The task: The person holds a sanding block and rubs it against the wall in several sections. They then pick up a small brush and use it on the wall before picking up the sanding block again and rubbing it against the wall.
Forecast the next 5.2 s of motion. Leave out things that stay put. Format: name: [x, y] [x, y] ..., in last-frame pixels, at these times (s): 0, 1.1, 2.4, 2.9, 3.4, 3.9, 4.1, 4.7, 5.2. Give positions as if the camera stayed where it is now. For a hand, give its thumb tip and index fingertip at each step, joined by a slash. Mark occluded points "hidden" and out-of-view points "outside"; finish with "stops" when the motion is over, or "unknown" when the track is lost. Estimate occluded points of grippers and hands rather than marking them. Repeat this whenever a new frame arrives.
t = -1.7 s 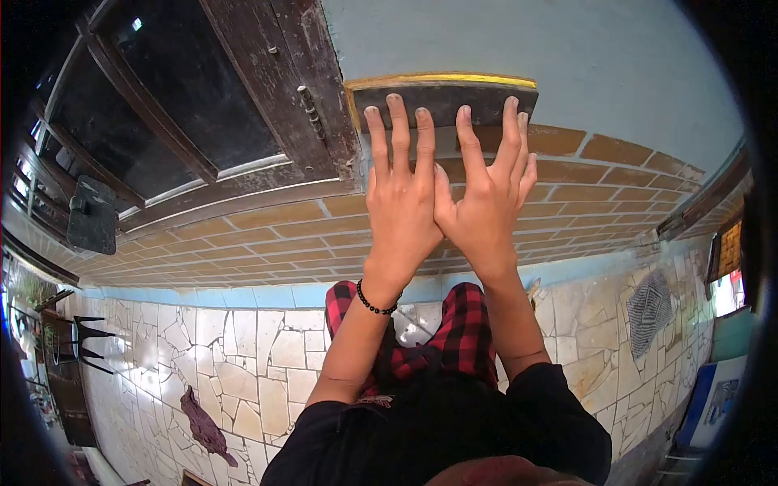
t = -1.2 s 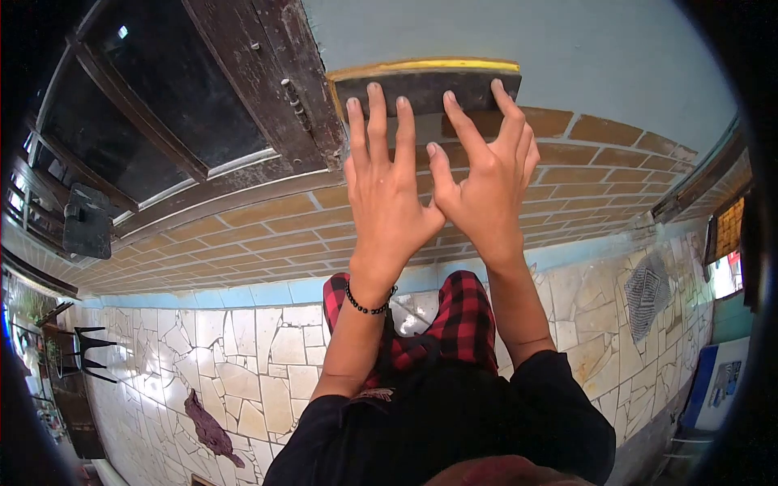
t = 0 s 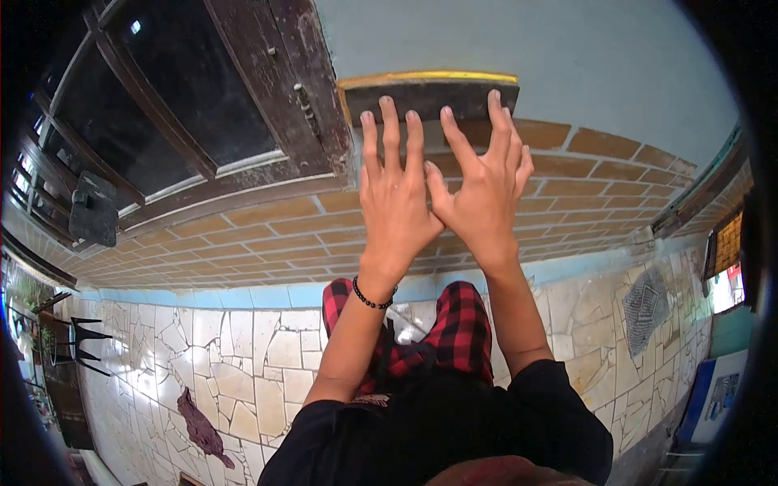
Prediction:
left hand: [436, 175]/[415, 114] [447, 191]/[420, 118] [442, 174]/[409, 105] [438, 180]/[409, 111] [433, 190]/[418, 121] [439, 181]/[418, 118] [442, 176]/[418, 115] [431, 176]/[422, 116] [429, 238]/[426, 168]
right hand: [438, 168]/[444, 114] [436, 183]/[455, 120] [438, 161]/[455, 110] [433, 163]/[452, 110] [433, 175]/[454, 118] [429, 164]/[446, 109] [428, 159]/[444, 105] [430, 157]/[443, 102] [446, 141]/[436, 107]

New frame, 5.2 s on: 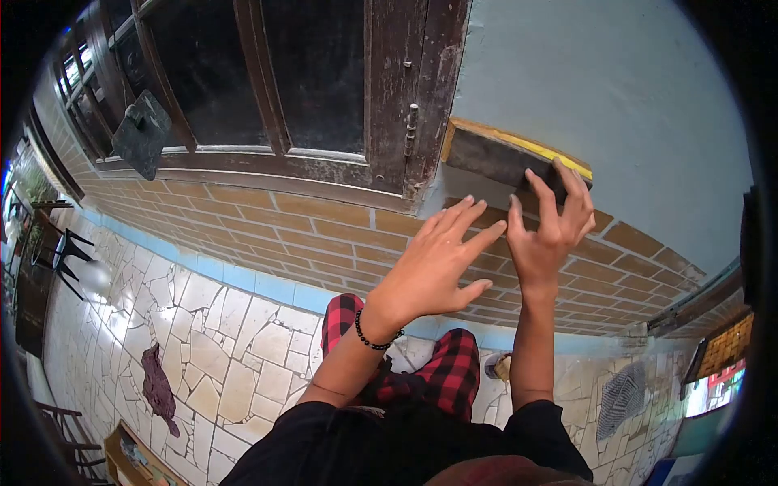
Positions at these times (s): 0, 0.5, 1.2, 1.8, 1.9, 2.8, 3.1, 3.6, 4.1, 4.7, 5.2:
yellow sponge block with black backing: [515, 158] [510, 164] [523, 284] [634, 246] [633, 235] [628, 217] stops
left hand: [483, 282]/[503, 223] [436, 316]/[455, 257] [419, 317]/[401, 314] [532, 324]/[549, 288] [548, 318]/[575, 267] [582, 288]/[598, 219] [581, 286]/[596, 217] [581, 286]/[596, 215] [580, 286]/[593, 214] [591, 292]/[607, 225] [585, 284]/[620, 239]
right hand: [521, 203]/[527, 174] [534, 202]/[537, 196] [539, 314]/[539, 319] [641, 275]/[650, 267] [642, 265]/[652, 249] [634, 247]/[647, 220] [634, 246]/[646, 217] stops

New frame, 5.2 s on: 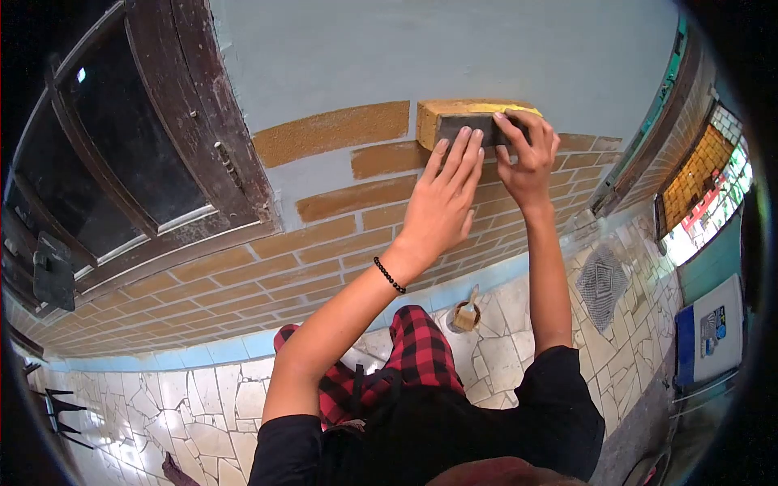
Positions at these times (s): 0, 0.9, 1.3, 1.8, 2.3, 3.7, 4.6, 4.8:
left hand: [469, 212]/[480, 151] [470, 209]/[483, 147] [468, 207]/[481, 147] [459, 192]/[474, 141] [462, 190]/[477, 137] [480, 165]/[499, 127] [479, 155]/[510, 132] [487, 149]/[514, 127]
right hand: [504, 147]/[495, 114] [499, 150]/[506, 131] [496, 151]/[502, 132] [491, 149]/[494, 125] [491, 153]/[494, 125] [508, 162]/[519, 125] [510, 232]/[517, 226] [476, 287]/[479, 283]

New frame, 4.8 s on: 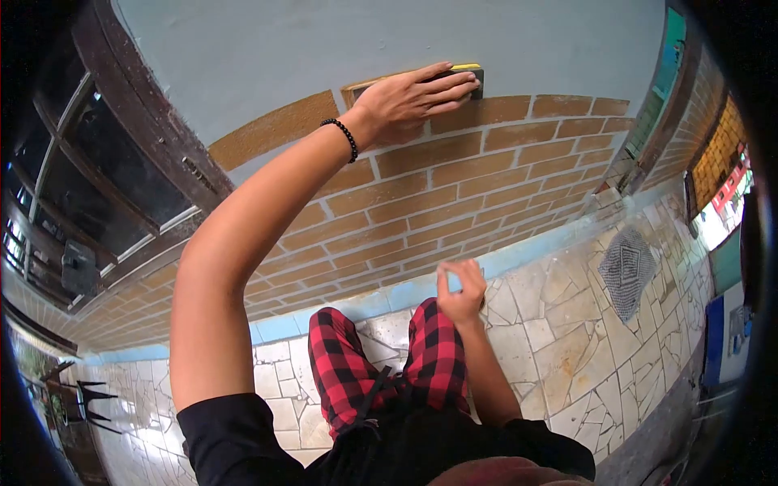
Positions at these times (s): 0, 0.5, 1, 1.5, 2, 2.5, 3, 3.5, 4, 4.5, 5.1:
left hand: [433, 121]/[461, 92] [443, 126]/[483, 91] unknown
right hand: [443, 271]/[444, 266] [431, 311]/[441, 327] [442, 304]/[442, 314] [444, 308]/[446, 318] [438, 305]/[441, 315] [441, 316]/[442, 325] [436, 317]/[439, 326] [433, 251]/[434, 245] [452, 127]/[460, 94] [446, 129]/[459, 93] [422, 128]/[441, 79]

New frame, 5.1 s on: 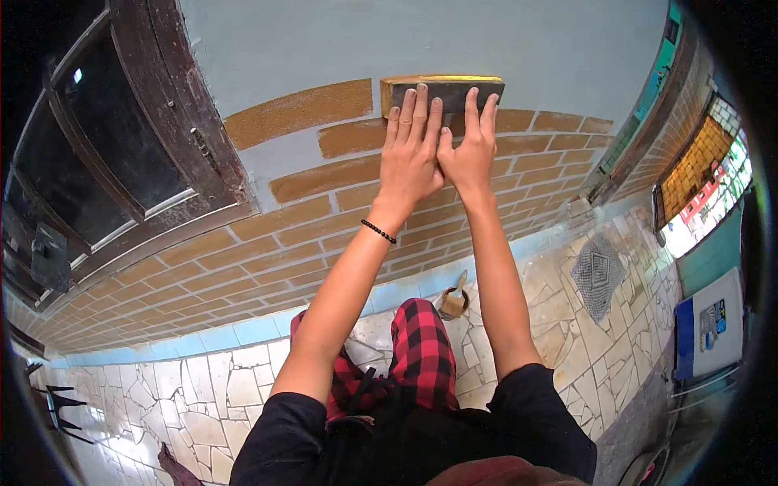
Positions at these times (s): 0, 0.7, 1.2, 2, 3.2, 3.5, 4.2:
left hand: [439, 147]/[436, 100] [443, 147]/[436, 101] [445, 156]/[438, 103] [437, 159]/[430, 106] [426, 177]/[419, 116] [424, 177]/[419, 114] [431, 177]/[421, 117]
right hand: [448, 129]/[473, 87] [445, 139]/[459, 92] [446, 139]/[460, 92] [438, 137]/[448, 97] [425, 129]/[441, 89] [432, 124]/[462, 87] [439, 140]/[461, 91]

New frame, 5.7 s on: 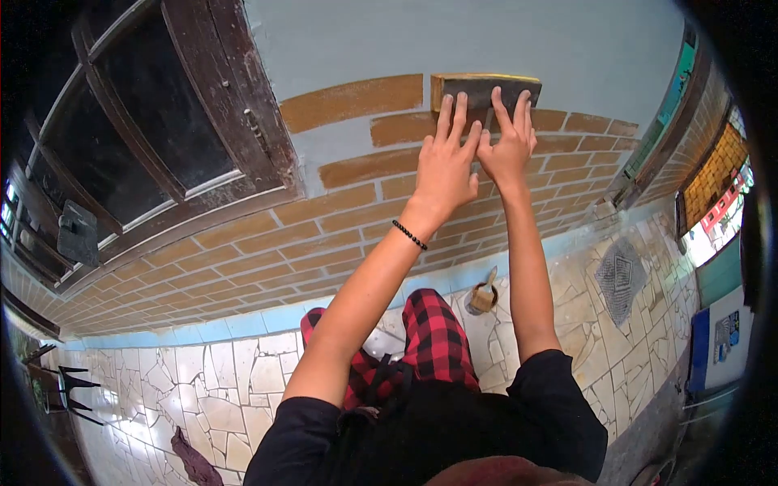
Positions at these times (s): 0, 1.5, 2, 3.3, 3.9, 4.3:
left hand: [471, 176]/[479, 126] [477, 176]/[484, 132] [480, 174]/[481, 140] [413, 266]/[414, 256] [429, 294]/[427, 284] [424, 295]/[421, 283]
right hand: [485, 129]/[493, 89] [489, 133]/[495, 94] [487, 133]/[495, 92] [503, 117]/[499, 98] [503, 117]/[497, 96] [507, 120]/[501, 102]

